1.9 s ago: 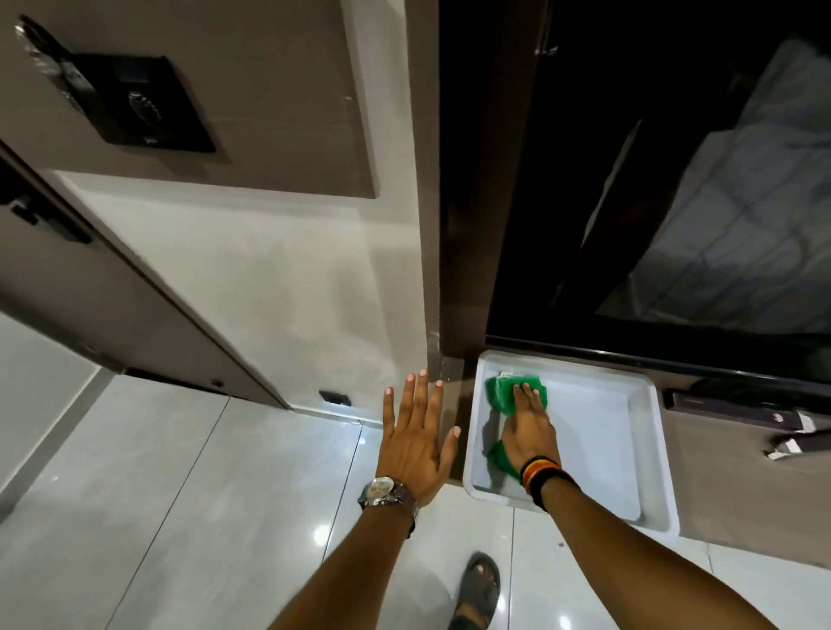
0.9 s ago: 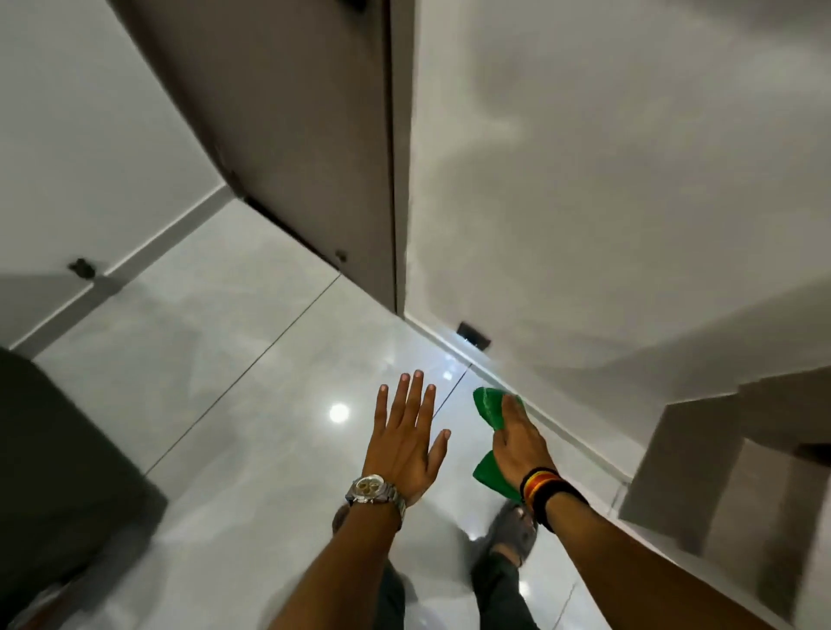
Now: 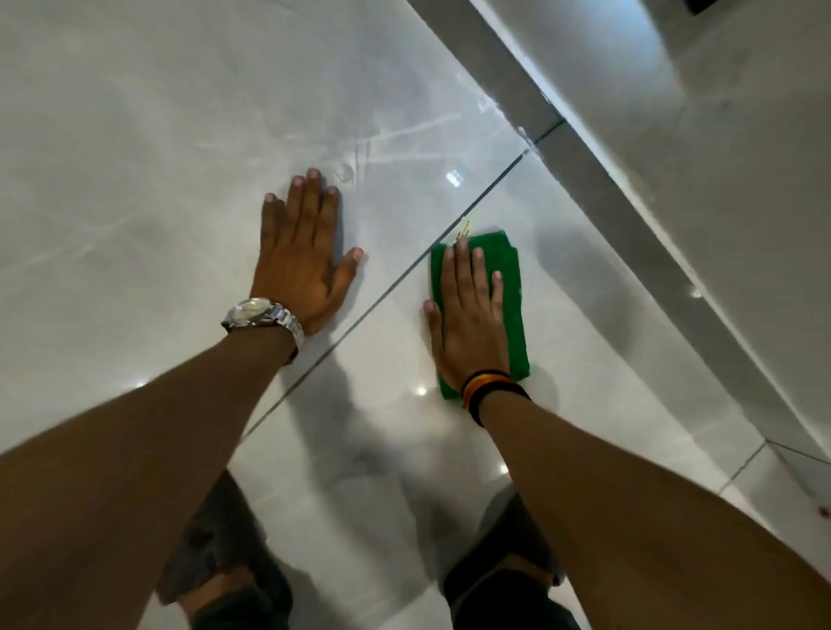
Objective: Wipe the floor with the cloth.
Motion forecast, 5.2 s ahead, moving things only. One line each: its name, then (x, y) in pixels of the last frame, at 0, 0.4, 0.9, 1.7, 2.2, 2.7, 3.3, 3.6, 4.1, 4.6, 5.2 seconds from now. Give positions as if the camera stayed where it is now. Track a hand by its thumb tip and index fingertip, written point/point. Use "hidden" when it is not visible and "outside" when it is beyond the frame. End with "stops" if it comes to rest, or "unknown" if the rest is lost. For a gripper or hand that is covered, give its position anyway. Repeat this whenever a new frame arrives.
green cloth: (480, 312) (583, 298) (510, 181) (510, 174) (456, 187) (457, 128) (548, 225) (426, 83) (423, 80) (375, 32) (408, 62)
left hand: (354, 247)/(327, 185) (343, 222)/(321, 159) (346, 221)/(322, 156) (342, 219)/(322, 156) (341, 221)/(322, 158) (344, 221)/(323, 159) (343, 220)/(323, 158) (345, 222)/(325, 160) (343, 219)/(324, 161) stops
right hand: (431, 300)/(452, 254) (547, 285)/(563, 239) (486, 176)/(466, 124) (475, 176)/(463, 130) (433, 191)/(408, 141) (423, 113)/(418, 66) (510, 223)/(506, 182) (390, 73)/(377, 26) (387, 68)/(377, 21) (338, 21)/outside (373, 51)/outside

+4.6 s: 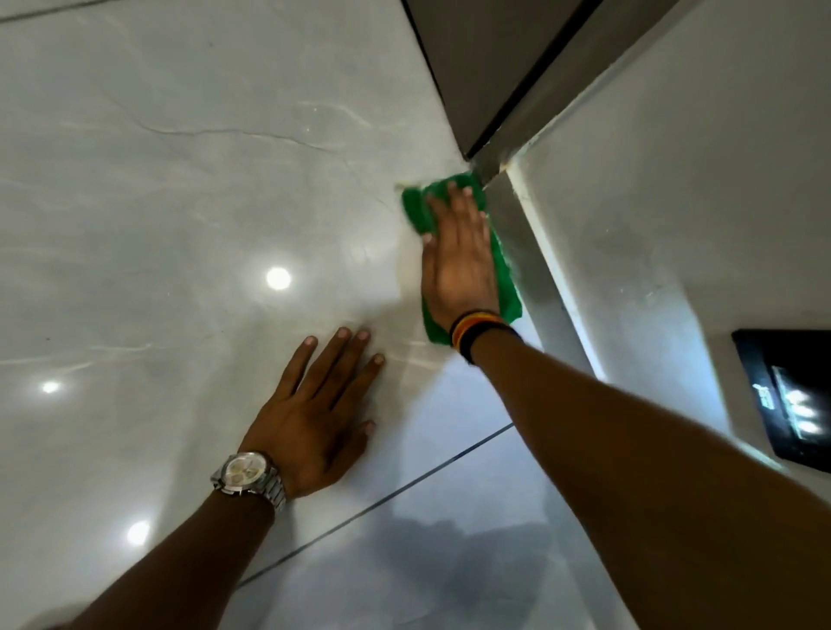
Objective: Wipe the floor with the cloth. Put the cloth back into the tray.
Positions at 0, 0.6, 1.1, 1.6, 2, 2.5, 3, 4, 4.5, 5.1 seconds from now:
green cloth: (461, 257) (481, 292) (565, 493) (485, 304) (549, 472) (408, 504) (470, 381) hidden hidden hidden
left hand: (367, 411)/(371, 349) (364, 408)/(368, 347) (366, 409)/(371, 346) (368, 411)/(372, 346) (367, 416)/(375, 351) (323, 441)/(330, 376) (299, 463)/(306, 400) unknown
right hand: (432, 238)/(432, 194) (454, 272)/(459, 228) (539, 474)/(547, 435) (461, 291)/(465, 247) (507, 456)/(543, 409) (362, 510)/(375, 450) (441, 373)/(464, 318) unknown

